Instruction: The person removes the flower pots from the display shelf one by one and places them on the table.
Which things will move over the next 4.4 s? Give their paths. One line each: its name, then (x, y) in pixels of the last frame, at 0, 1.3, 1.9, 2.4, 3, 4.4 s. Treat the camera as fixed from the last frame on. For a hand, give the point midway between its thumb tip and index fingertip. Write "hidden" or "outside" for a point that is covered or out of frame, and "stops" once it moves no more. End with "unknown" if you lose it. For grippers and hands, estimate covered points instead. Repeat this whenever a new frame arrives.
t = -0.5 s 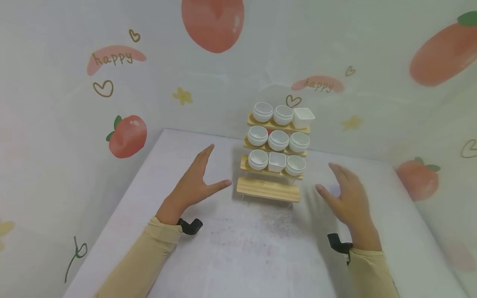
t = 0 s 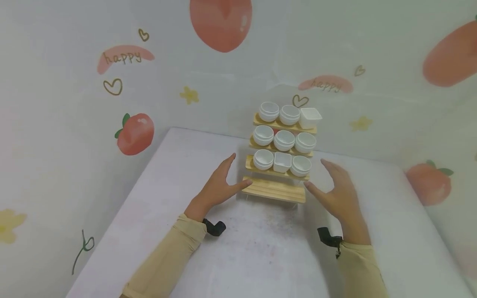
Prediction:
left hand: (240, 167) (252, 178) (253, 180) (253, 180) (253, 180) (249, 183)
right hand: (313, 172) (313, 166) (304, 167) (302, 165) stops

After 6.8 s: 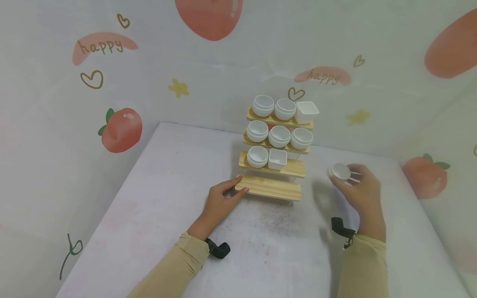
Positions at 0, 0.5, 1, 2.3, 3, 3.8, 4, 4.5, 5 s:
round white flower pot: (339, 173) (342, 176) (343, 181) (338, 185) stops
right hand: (338, 173) (341, 177) (342, 182) (339, 185) (340, 182) (340, 167) (335, 164) (323, 163) (311, 163)

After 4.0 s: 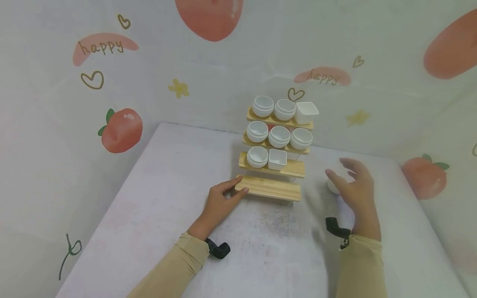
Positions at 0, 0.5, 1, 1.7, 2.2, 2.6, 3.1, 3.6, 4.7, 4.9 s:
right hand: (335, 165) (323, 163) (311, 164) (299, 166) (293, 166) (291, 167) (288, 168) (283, 165) (278, 161) (278, 161)

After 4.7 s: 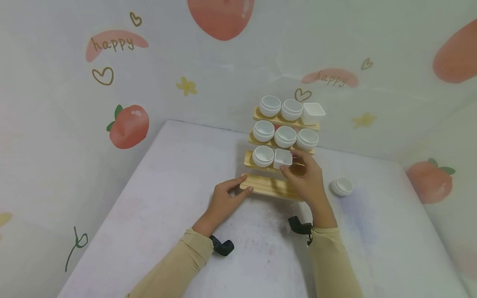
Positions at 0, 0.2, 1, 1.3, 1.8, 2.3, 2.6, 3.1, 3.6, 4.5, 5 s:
square white flower pot: (282, 159) (283, 159) (288, 161) (294, 163) (304, 166) (323, 166) (329, 166) (327, 169) (323, 171) (317, 176) (315, 178)
right hand: (284, 161) (284, 161) (288, 162) (296, 165) (306, 169) (325, 170) (331, 169) (330, 171) (325, 174) (319, 178) (318, 180)

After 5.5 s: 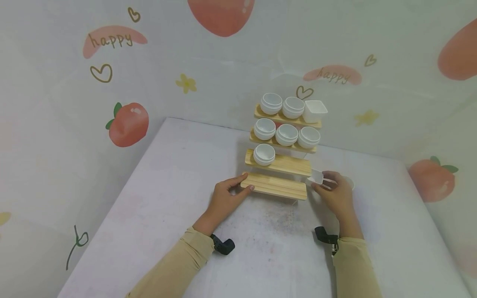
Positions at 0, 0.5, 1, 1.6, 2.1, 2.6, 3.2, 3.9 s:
right hand: (318, 180) (317, 181) (317, 181) (317, 181) (320, 177) (320, 174) (313, 171) (287, 166)

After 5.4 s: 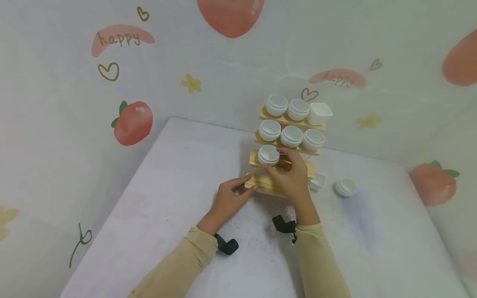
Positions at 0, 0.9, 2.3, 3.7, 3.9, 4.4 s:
round white flower pot: (268, 156) (277, 164) (333, 173) (323, 195) (320, 197) (316, 198)
right hand: (269, 158) (278, 166) (336, 177) (324, 197) (320, 200) (315, 201)

